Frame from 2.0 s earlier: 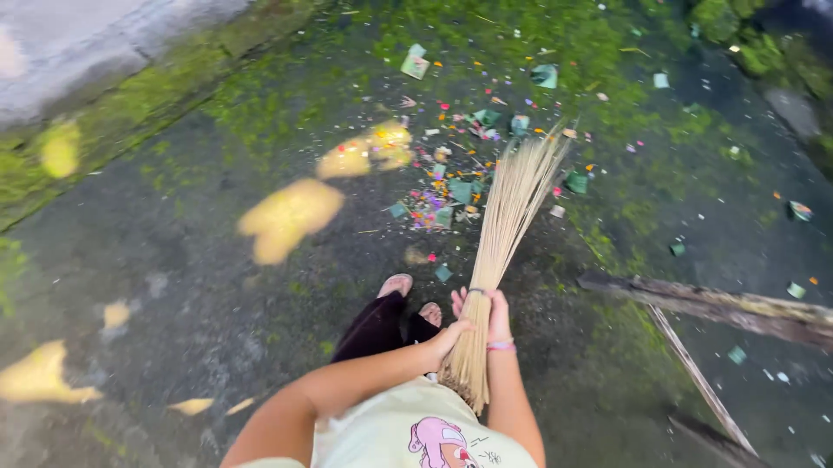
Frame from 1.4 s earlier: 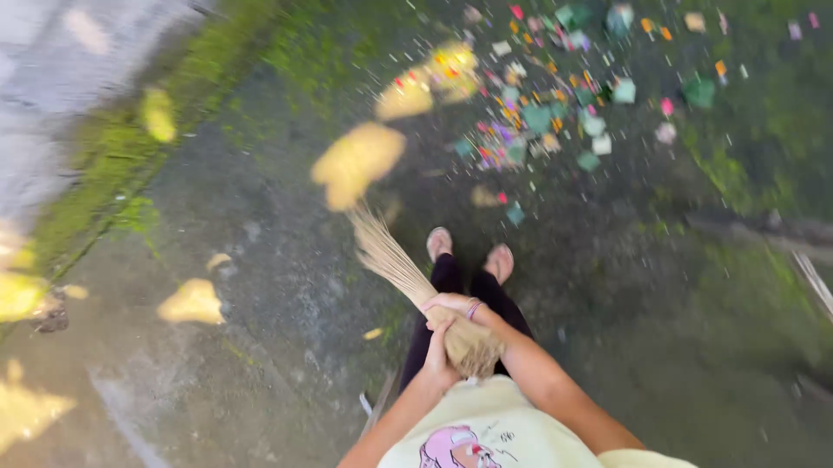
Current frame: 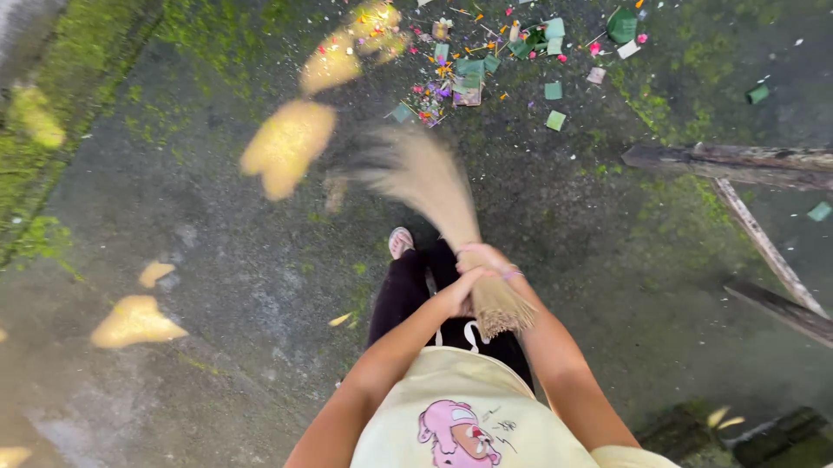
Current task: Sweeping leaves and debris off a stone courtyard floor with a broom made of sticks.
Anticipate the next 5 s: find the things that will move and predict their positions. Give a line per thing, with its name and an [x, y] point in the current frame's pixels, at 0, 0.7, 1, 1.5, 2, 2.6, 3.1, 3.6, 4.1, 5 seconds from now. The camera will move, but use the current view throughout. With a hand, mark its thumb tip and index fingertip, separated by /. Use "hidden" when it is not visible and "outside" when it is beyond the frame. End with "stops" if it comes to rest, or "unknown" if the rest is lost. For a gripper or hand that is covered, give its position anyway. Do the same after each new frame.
stick broom: [453, 224] [360, 149] [321, 177] [522, 104] [276, 131] [497, 91] [262, 112] [384, 59] outside outside
pile of leaves, petals and debris: [482, 58] [482, 58] [482, 58] outside outside outside outside stops
left hand: [485, 266]/[502, 278] [401, 231]/[425, 234] [381, 211]/[406, 222] [462, 174]/[479, 196] [336, 173]/[363, 174] [466, 135]/[484, 152] [324, 163]/[352, 160] [436, 94]/[456, 105] outside/[426, 23] outside
right hand: [462, 247]/[460, 256] [381, 197]/[379, 212] [357, 197]/[351, 206] [491, 149]/[473, 156] [310, 159]/[321, 180] [490, 115]/[476, 124] [303, 148]/[310, 162] [411, 79]/[408, 94] outside outside

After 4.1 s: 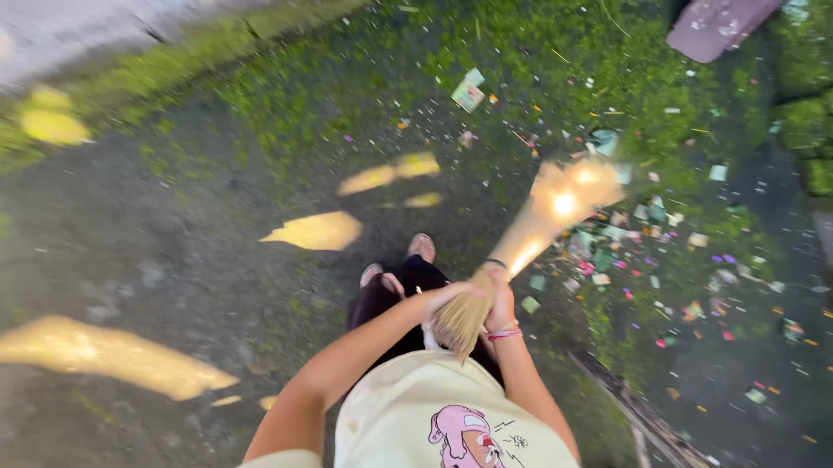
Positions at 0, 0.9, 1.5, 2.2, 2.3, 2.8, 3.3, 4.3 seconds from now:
stick broom: [518, 247] [476, 199] [384, 126] [466, 189] [497, 198] [368, 122] [472, 148] [453, 98]
left hand: [479, 289]/[485, 311] [480, 240]/[482, 264] [365, 183]/[388, 205] [449, 214]/[458, 241] [452, 215]/[457, 235] [364, 184]/[386, 202] [483, 185]/[487, 203] [463, 125]/[482, 150]
right hand: [500, 269]/[487, 269] [483, 227]/[468, 229] [367, 157]/[360, 164] [459, 212]/[454, 210] [472, 212]/[464, 211] [368, 160]/[357, 169] [475, 177]/[462, 180] [436, 125]/[430, 130]

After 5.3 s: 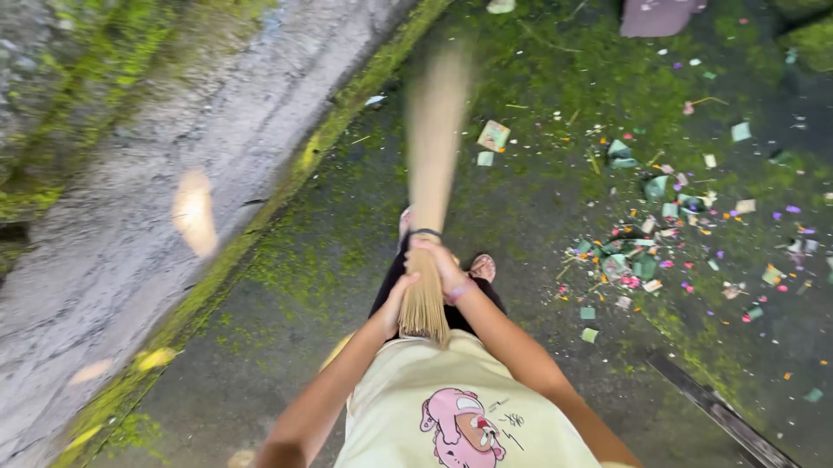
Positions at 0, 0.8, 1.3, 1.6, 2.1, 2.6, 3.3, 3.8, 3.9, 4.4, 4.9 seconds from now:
stick broom: [429, 202] [530, 230] [384, 203] [458, 213] [395, 230] [454, 202] [530, 261] [461, 173] [432, 172] [553, 248] [466, 127]
left hand: [418, 275]/[438, 284] [484, 271]/[491, 290] [407, 242]/[427, 255] [461, 267]/[462, 270] [441, 254]/[467, 271] [460, 270]/[474, 284] [499, 294]/[494, 306] [451, 239]/[465, 258] [442, 234]/[457, 252] [499, 261]/[485, 274] [477, 193]/[489, 211]
right hand: [417, 241]/[412, 246] [502, 244]/[478, 246] [392, 226]/[388, 241] [461, 238]/[446, 246] [432, 243]/[426, 251] [459, 237]/[446, 244] [513, 278]/[502, 277] [454, 203]/[443, 206] [431, 203]/[419, 210] [522, 248]/[512, 245] [466, 167]/[462, 171]

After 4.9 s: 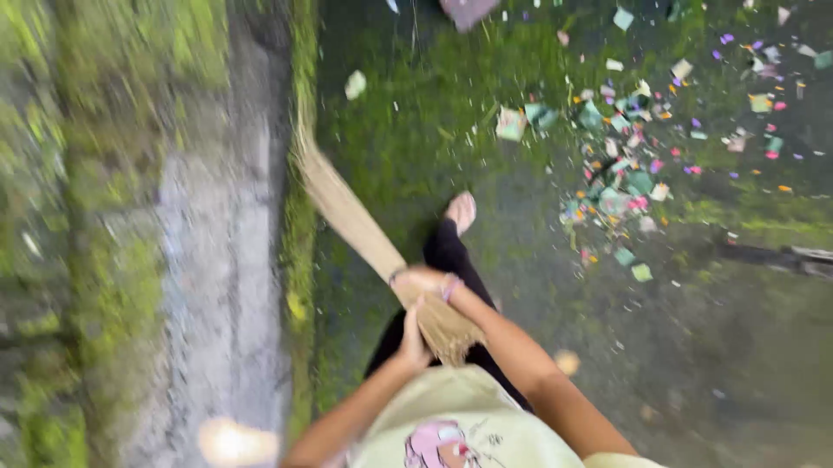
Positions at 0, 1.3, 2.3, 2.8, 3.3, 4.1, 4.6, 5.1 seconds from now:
stick broom: [377, 251] [420, 113] outside [474, 128] [419, 129] outside [474, 100] [448, 129]
left hand: [422, 298]/[446, 297] [432, 147]/[443, 184] outside [457, 178]/[451, 225] [432, 169]/[422, 214] outside/[373, 28] [450, 120]/[445, 155] [463, 187]/[452, 228]
right hand: [401, 280]/[402, 282] [414, 140]/[406, 149] outside [462, 150]/[442, 169] [422, 163]/[406, 170] [344, 7]/[342, 27] [461, 116]/[451, 125] [452, 174]/[443, 167]

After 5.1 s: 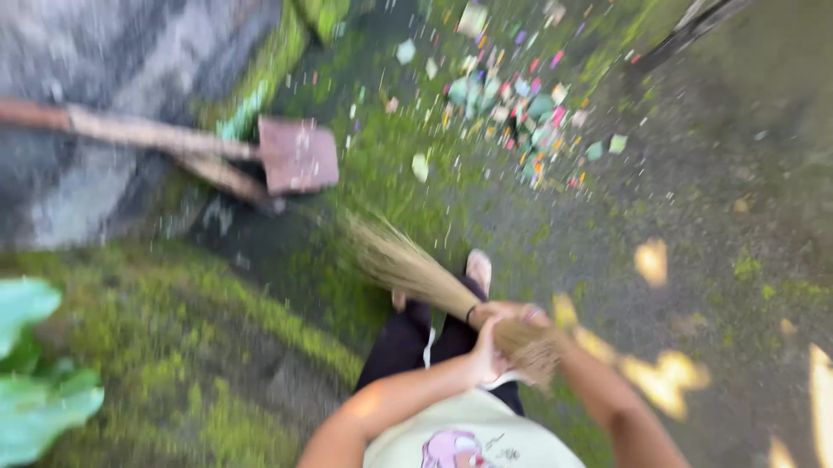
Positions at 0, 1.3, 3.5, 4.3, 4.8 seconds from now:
stick broom: [449, 295] [542, 98] outside [412, 107] [380, 29]
pile of leaves, petals and debris: [521, 114] [521, 114] [521, 114] [521, 114] [512, 22]
left hand: [507, 319]/[529, 339] [545, 173]/[552, 193] [409, 20]/[419, 51] [369, 91]/[351, 103] [355, 29]/[351, 43]
right hand: [490, 319]/[478, 320] [534, 149]/[530, 147] [398, 26]/[395, 39] [358, 101]/[353, 104] [347, 19]/[355, 33]

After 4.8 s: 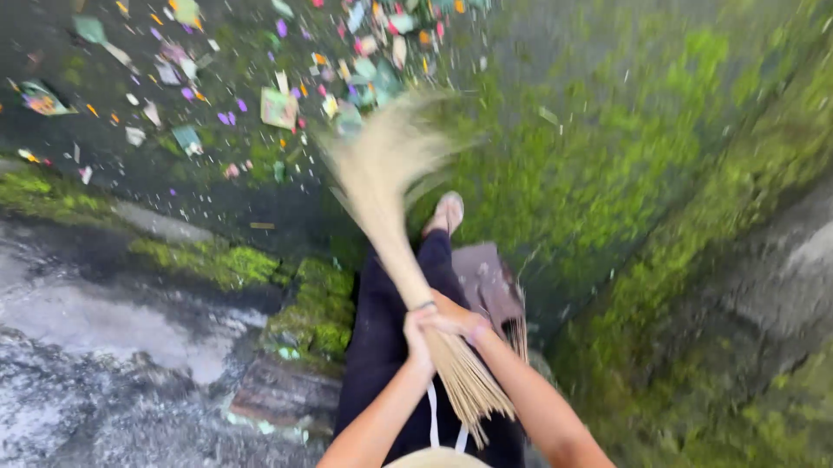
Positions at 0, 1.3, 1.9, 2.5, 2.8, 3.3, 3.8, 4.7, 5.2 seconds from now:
stick broom: [406, 273] [428, 264] [575, 274] [466, 252] [604, 212] [454, 154] [622, 62] outside outside
pile of leaves, petals and debris: [332, 72] [277, 61] [262, 69] [257, 60] [264, 41] outside outside outside outside
left hand: [424, 308]/[438, 308] [456, 294]/[476, 291] [580, 313]/[579, 320] [516, 320]/[525, 320] [615, 283]/[615, 286] [481, 193]/[504, 190] [684, 166]/[690, 177] [686, 48]/[702, 35] outside
right hand: [421, 322]/[418, 300] [458, 316]/[457, 282] [563, 323]/[563, 311] [525, 345]/[522, 296] [593, 300]/[603, 266] [491, 205]/[486, 178] [683, 184]/[680, 124] [756, 29]/[702, 2] outside

